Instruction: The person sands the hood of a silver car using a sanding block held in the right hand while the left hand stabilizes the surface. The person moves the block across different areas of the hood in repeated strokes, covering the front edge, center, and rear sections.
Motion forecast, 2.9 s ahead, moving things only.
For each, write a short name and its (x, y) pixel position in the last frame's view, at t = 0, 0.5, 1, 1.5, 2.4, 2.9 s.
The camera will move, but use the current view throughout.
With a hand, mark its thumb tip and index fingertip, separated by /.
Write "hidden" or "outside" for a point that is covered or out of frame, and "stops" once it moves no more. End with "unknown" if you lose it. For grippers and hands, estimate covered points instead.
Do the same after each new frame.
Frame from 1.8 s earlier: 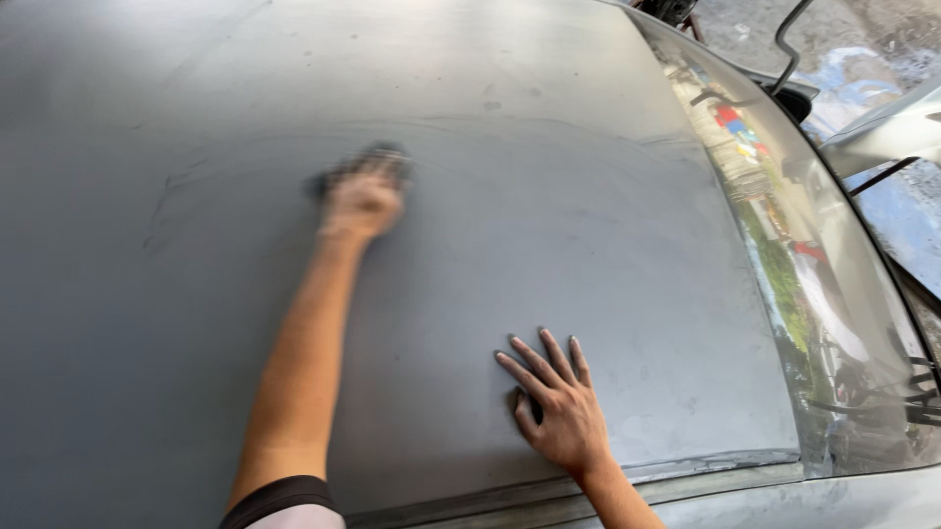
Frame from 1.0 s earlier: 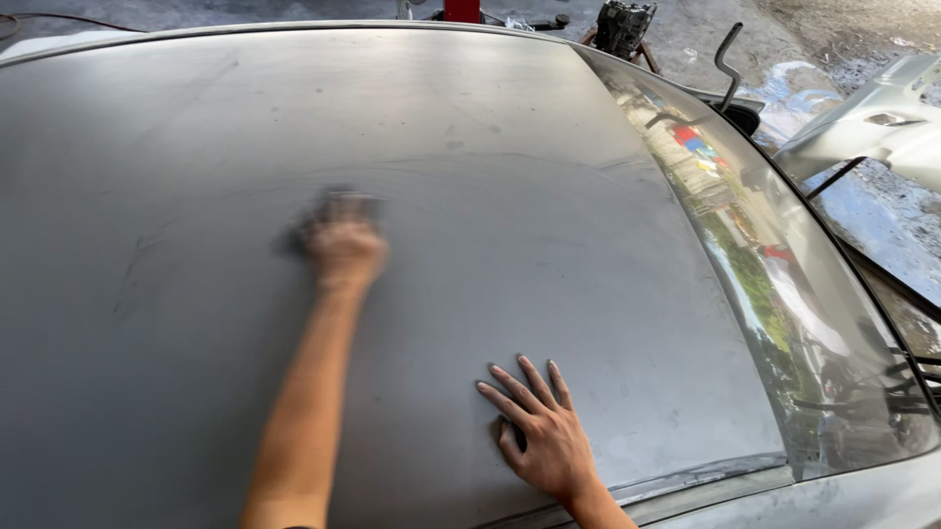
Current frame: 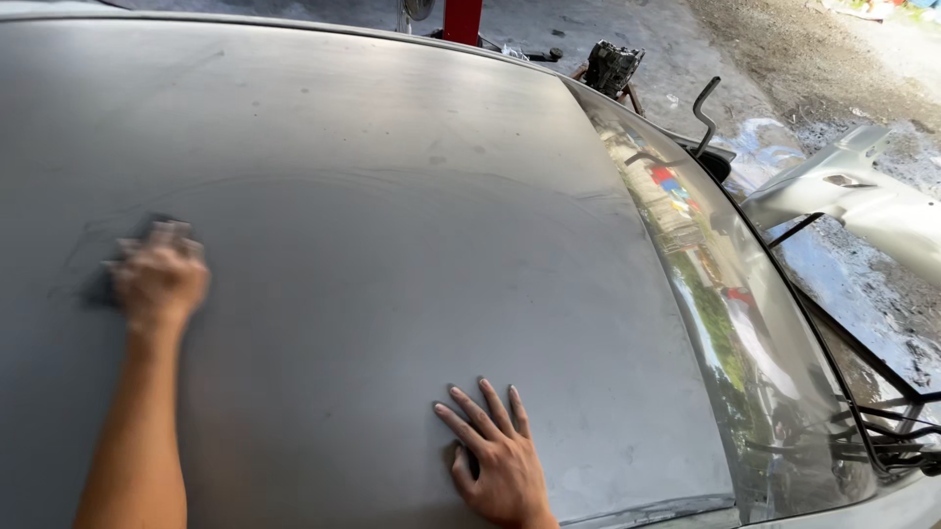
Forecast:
dark gray sandpaper sheet: (144, 262) (197, 362) (381, 424) (368, 508) (330, 513) (331, 482)
left hand: (192, 260)/(195, 226) (246, 356)/(220, 323) (396, 452)/(387, 439) outside/(318, 502) outside/(306, 513) (320, 510)/(357, 475)
right hand: (462, 451)/(443, 404) (456, 430)/(440, 386) (444, 454)/(421, 412) (407, 506)/(383, 495) outside/(364, 486) (396, 477)/(417, 398)

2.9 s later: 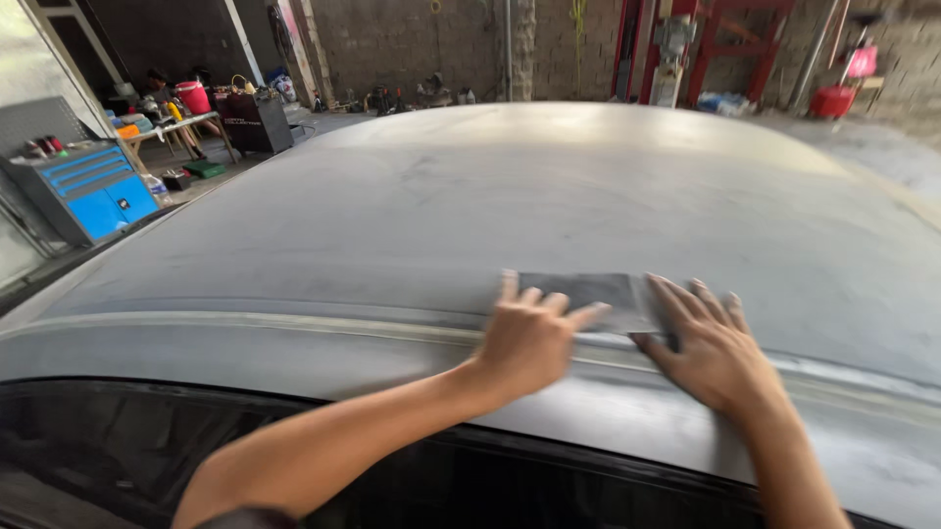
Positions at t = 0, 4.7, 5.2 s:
dark gray sandpaper sheet: (579, 301) (411, 278) (447, 276)
left hand: (565, 327)/(603, 301) (448, 313)/(457, 301) (462, 315)/(481, 280)
right hand: (633, 338)/(656, 275) outside unknown

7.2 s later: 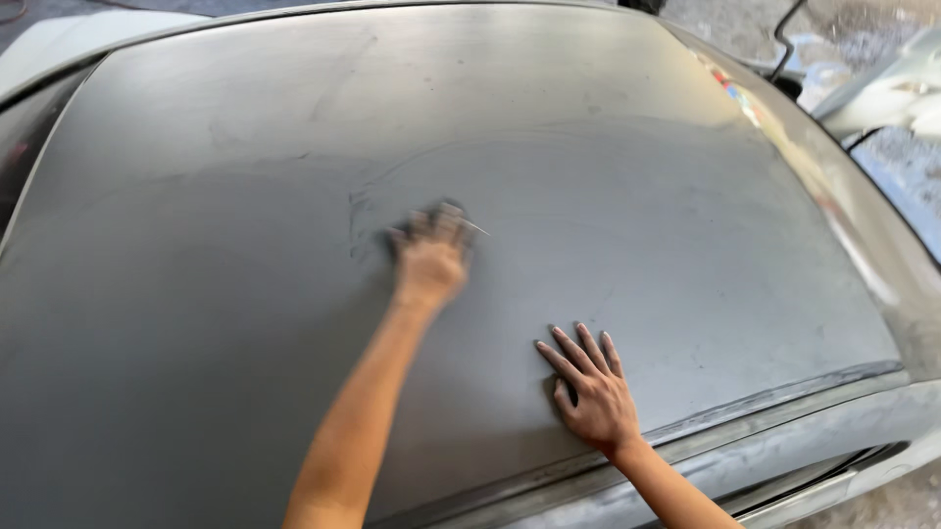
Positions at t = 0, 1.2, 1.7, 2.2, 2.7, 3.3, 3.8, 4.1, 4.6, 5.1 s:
dark gray sandpaper sheet: (434, 235) (442, 204) (454, 223) (523, 242) (486, 197) (377, 205) (427, 239) (360, 195) (352, 201) (353, 201)
left hand: (451, 256)/(450, 221) (468, 222)/(469, 199) (481, 233)/(485, 202) (515, 254)/(523, 225) (497, 220)/(505, 193) (415, 228)/(408, 206) (462, 259)/(459, 227) (411, 197)/(396, 172) (399, 198)/(389, 174) (397, 198)/(384, 173)

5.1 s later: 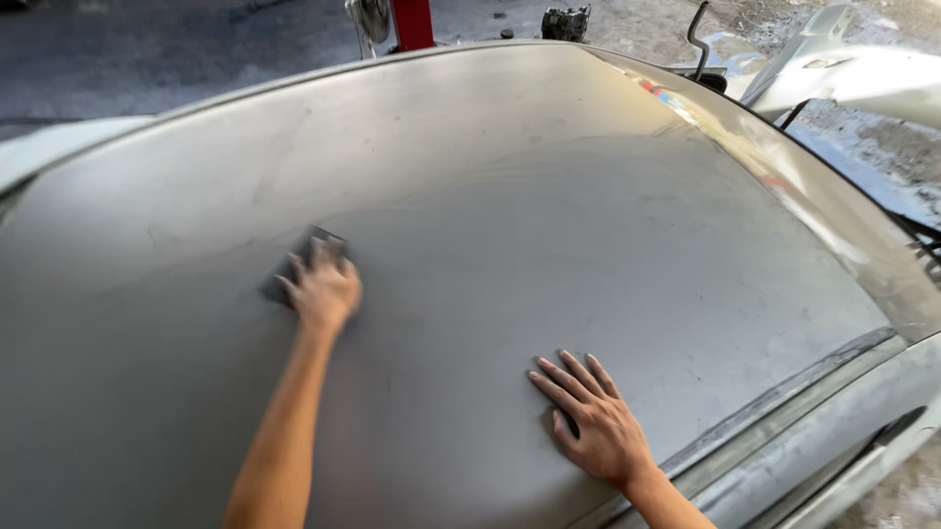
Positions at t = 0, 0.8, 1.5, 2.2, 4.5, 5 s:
dark gray sandpaper sheet: (310, 269) (358, 229) (357, 250) (482, 240) (398, 258) (398, 258)
left hand: (355, 257)/(338, 234) (398, 228)/(384, 200) (398, 249)/(380, 223) (499, 257)/(498, 228) unknown

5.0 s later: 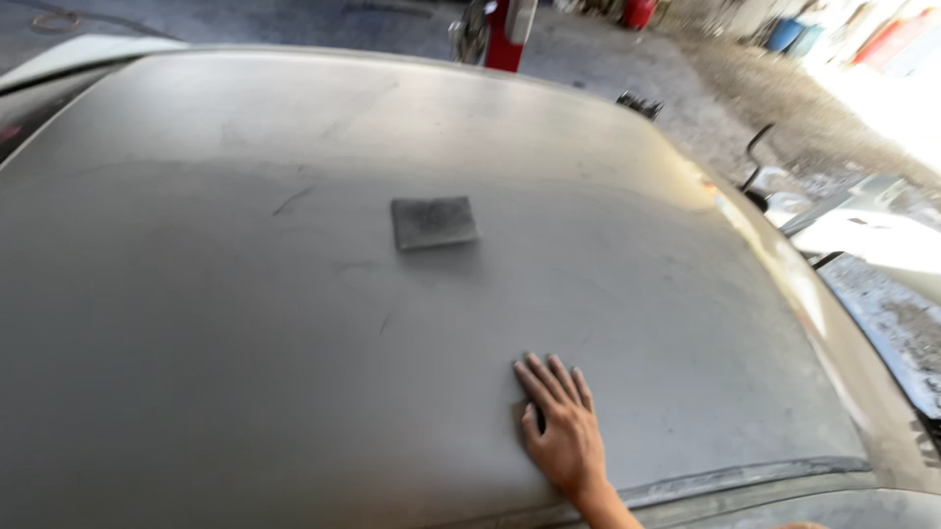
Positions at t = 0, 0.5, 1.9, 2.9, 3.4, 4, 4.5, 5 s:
dark gray sandpaper sheet: (434, 222) (434, 222) (473, 241) (335, 260) (492, 276) (477, 226) (427, 199) (380, 203)
right hand: (530, 404)/(521, 358) (530, 395)/(518, 354) (506, 362)/(509, 323) (527, 327)/(520, 294) (504, 360)/(504, 321) (505, 368)/(499, 323) (512, 369)/(500, 325) (514, 372)/(504, 333)

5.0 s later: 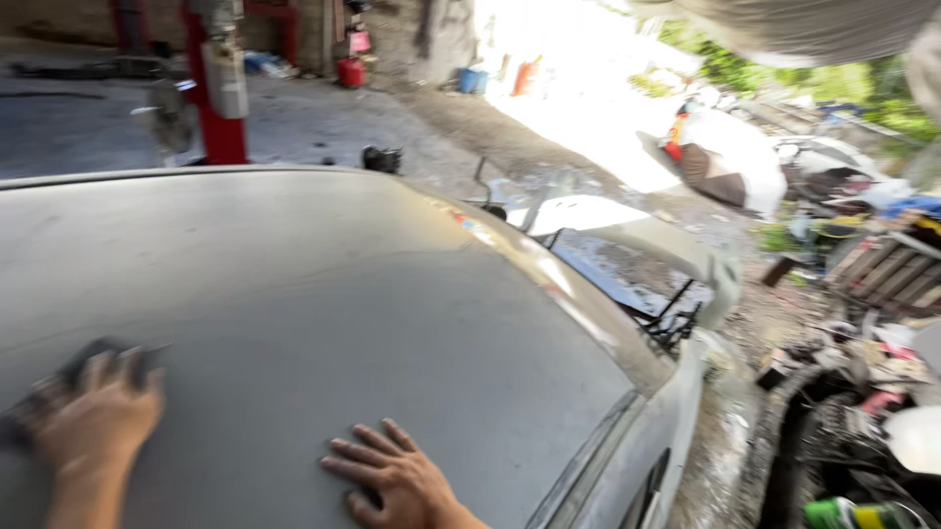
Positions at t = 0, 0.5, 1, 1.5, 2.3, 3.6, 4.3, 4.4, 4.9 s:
dark gray sandpaper sheet: (85, 388) (123, 380) (134, 379) (200, 373) (88, 376) (207, 337) (261, 391) (261, 391) (253, 388)
left hand: (187, 368)/(156, 347) (221, 356)/(193, 340) (205, 367)/(186, 352) (261, 378)/(242, 373) (188, 352)/(167, 335) (270, 338)/(254, 315) (261, 491)/(235, 450) (257, 528)/(235, 480) outside/(237, 481)
right hand: (356, 497)/(329, 459) (346, 488)/(327, 443) (351, 482)/(330, 438) (361, 486)/(332, 440) (355, 479)/(330, 434) (342, 486)/(322, 441) (333, 476)/(329, 415) (331, 472)/(330, 412) (263, 424)/(238, 362)

